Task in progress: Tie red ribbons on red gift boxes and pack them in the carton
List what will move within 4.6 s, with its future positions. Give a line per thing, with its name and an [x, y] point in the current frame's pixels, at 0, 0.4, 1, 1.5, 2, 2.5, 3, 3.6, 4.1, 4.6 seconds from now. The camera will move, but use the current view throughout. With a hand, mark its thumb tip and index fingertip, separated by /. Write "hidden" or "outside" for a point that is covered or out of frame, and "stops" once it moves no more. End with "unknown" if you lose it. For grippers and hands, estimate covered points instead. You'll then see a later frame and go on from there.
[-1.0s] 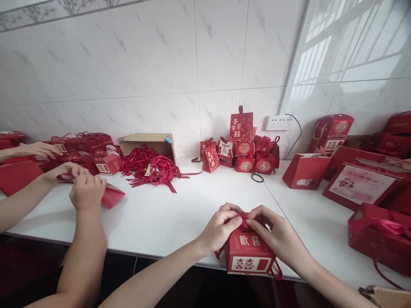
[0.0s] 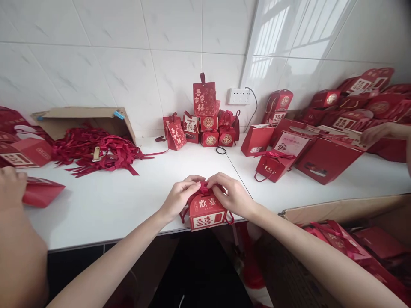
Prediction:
left hand: [202, 183]/[205, 194] [200, 184]/[206, 195] [196, 181]/[203, 190] [193, 188]/[194, 193] [199, 198]/[198, 201] [198, 202]/[201, 196] [200, 205]/[197, 208] [190, 197]/[185, 206] [189, 194]/[182, 204] [191, 185]/[189, 188]
right hand: [214, 187]/[208, 190] [207, 192]/[205, 190] [215, 186]/[211, 190] [219, 183]/[220, 187] [212, 188]/[223, 195] [210, 193]/[221, 196] [207, 192]/[217, 197] [215, 192]/[224, 197] [218, 185]/[222, 196] [213, 185]/[219, 189]

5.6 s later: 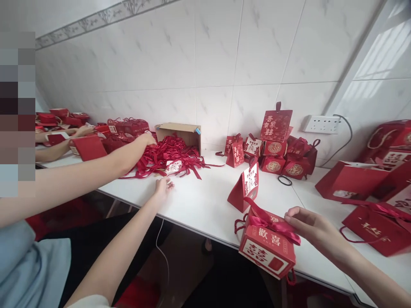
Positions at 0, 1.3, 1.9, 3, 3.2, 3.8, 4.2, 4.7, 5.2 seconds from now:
red gift box with ribbon bow and gold characters: [268, 243] [274, 245] [282, 247] [285, 249] [278, 242] [277, 241] [274, 237] [271, 225] [272, 219]
left hand: [165, 170]/[167, 171] [260, 228]/[270, 220] [268, 229]/[288, 234] [270, 227]/[290, 229] [261, 212]/[258, 210] [260, 218]/[246, 225] [261, 230]/[252, 208] [254, 220]/[256, 209] [256, 205]/[259, 204]
right hand: [283, 215]/[286, 222] [291, 212]/[297, 221] [270, 189]/[270, 208] [301, 232]/[325, 264] [300, 233]/[312, 258] [303, 235]/[315, 254] [309, 227]/[300, 223] [301, 248]/[296, 250] [277, 241]/[267, 233]

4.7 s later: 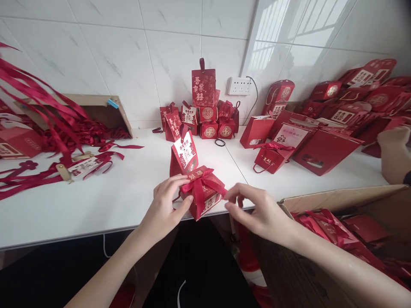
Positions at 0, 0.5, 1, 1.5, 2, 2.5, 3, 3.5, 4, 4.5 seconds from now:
red gift box with ribbon bow and gold characters: [203, 193] [204, 187] [205, 189] [205, 187] [219, 186] [245, 187] [319, 192] [341, 198] outside outside
left hand: [189, 195]/[191, 183] [190, 179]/[195, 176] [204, 182]/[201, 174] [190, 175]/[188, 183] [230, 215]/[234, 221] [222, 191]/[220, 194] [268, 205]/[271, 195] [304, 229]/[307, 224] [303, 226]/[303, 219] [302, 224]/[303, 218]
right hand: [225, 204]/[223, 206] [208, 207]/[200, 204] [210, 220]/[208, 207] [209, 205]/[208, 163] [222, 204]/[227, 171] [242, 207]/[260, 167] [345, 179]/[314, 192] [366, 187]/[331, 201] outside outside

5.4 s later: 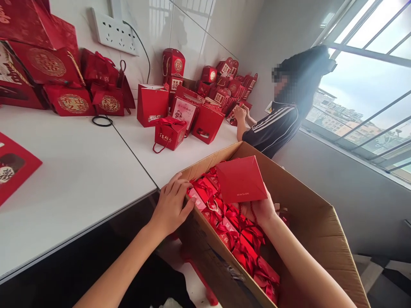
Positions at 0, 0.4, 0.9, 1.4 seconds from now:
red gift box with ribbon bow and gold characters: [241, 181] [236, 184] [219, 231] [219, 223]
right hand: [252, 177]/[237, 179] [249, 179]/[236, 184] [225, 229]/[224, 207] [219, 209]/[217, 214]

